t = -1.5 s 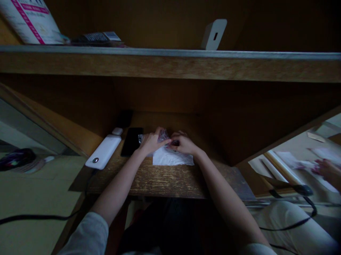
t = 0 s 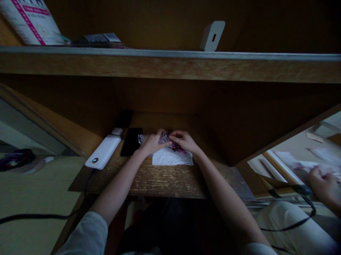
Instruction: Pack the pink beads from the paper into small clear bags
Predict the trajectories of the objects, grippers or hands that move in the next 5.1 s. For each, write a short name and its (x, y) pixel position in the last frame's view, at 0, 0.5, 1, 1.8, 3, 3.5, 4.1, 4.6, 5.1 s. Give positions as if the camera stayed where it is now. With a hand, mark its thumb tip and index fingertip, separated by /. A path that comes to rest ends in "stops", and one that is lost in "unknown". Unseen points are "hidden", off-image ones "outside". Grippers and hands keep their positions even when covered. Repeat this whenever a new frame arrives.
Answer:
right hand: (170, 137)/(170, 139) (171, 148)/(171, 146) (171, 147)/(172, 146) (173, 138)/(172, 138) (184, 140)/(183, 140) (173, 141)/(172, 141) (187, 143)/(185, 142) (187, 144)/(184, 144) (181, 138)/(179, 138)

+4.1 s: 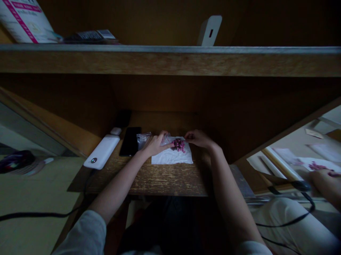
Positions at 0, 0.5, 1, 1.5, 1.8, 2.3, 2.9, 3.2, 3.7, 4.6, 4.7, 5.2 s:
left hand: (172, 145)/(168, 133) (171, 144)/(168, 134) (172, 145)/(168, 134) (172, 145)/(167, 133) (171, 144)/(167, 133) (172, 145)/(167, 134) (172, 145)/(168, 134) (172, 145)/(167, 134) (166, 132)/(170, 135) (163, 127)/(169, 131) stops
right hand: (186, 141)/(184, 141) (186, 142)/(183, 143) (180, 137)/(178, 137) (178, 137)/(176, 137) (184, 144)/(182, 141) (182, 146)/(181, 143) (181, 143)/(180, 141) (173, 142)/(171, 138) (172, 136)/(170, 131) (172, 133)/(175, 138) (173, 133)/(176, 139) (171, 134)/(173, 140)

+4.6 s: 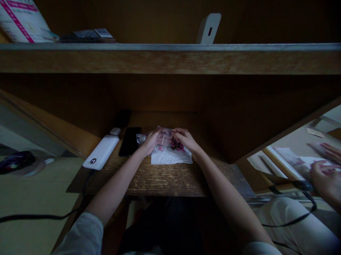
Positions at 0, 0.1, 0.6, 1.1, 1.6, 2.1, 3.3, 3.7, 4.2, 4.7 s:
small clear zip bag: (165, 139) (166, 139) (165, 140) (165, 140) (165, 142) (166, 140) (167, 127) (162, 125) (161, 127) (161, 128)
left hand: (163, 127)/(168, 131) (163, 127)/(168, 130) (165, 129)/(169, 132) (167, 133)/(168, 135) (168, 135)/(169, 135) (165, 131)/(167, 133) (164, 130)/(160, 123) (159, 133)/(159, 131) (158, 134)/(161, 130) (166, 138)/(164, 134)
right hand: (172, 133)/(174, 138) (172, 133)/(175, 139) (170, 134)/(172, 140) (169, 136)/(172, 142) (169, 136)/(172, 143) (171, 133)/(175, 141) (169, 135)/(170, 138) (170, 135)/(169, 127) (170, 137)/(168, 131) (170, 137)/(168, 133)

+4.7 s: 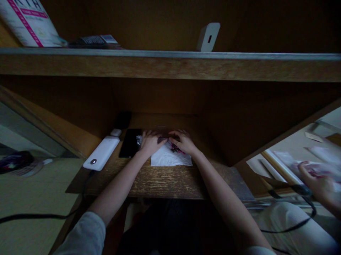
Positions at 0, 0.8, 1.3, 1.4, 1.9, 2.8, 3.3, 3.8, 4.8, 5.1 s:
small clear zip bag: (140, 141) (147, 142) (151, 133) (156, 129) (165, 139) stops
left hand: (166, 140)/(164, 136) (147, 136)/(144, 134) (146, 130)/(145, 131) (147, 126)/(146, 127) (169, 139)/(168, 137) (166, 138)/(166, 138) (165, 136)/(166, 137) (170, 140)/(169, 138) (173, 147)/(168, 132) (172, 146)/(169, 133)
right hand: (170, 139)/(169, 135) (172, 138)/(171, 136) (173, 137)/(171, 136) (173, 136)/(171, 136) (170, 136)/(167, 138) (169, 137)/(166, 141) (173, 136)/(171, 138) (172, 136)/(170, 133) (169, 140)/(167, 142) (171, 138)/(169, 139)

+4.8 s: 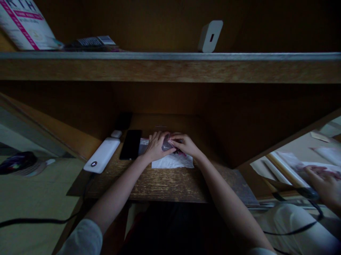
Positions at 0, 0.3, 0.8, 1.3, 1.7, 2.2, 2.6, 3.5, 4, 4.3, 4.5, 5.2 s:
right hand: (170, 142)/(168, 143) (172, 140)/(169, 141) (184, 144)/(182, 144) (182, 145)/(182, 146) (178, 140)/(177, 141) (184, 140)/(180, 139) (183, 143)/(179, 143) (177, 139)/(175, 139) (183, 145)/(181, 146) (183, 145)/(181, 146) (182, 145)/(181, 146) (183, 148)/(183, 148)

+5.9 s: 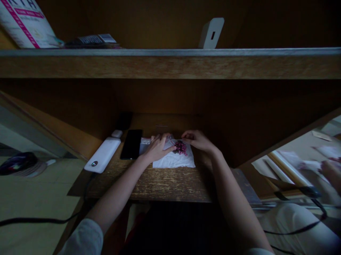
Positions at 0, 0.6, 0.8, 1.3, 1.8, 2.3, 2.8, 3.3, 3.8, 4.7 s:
right hand: (183, 140)/(182, 140) (184, 145)/(182, 145) (185, 145)/(182, 145) (185, 144)/(183, 145) (177, 140)/(175, 140) (189, 146)/(187, 146) (187, 149)/(186, 149) (182, 142)/(181, 143) (181, 139)/(178, 139) (182, 141)/(180, 142)

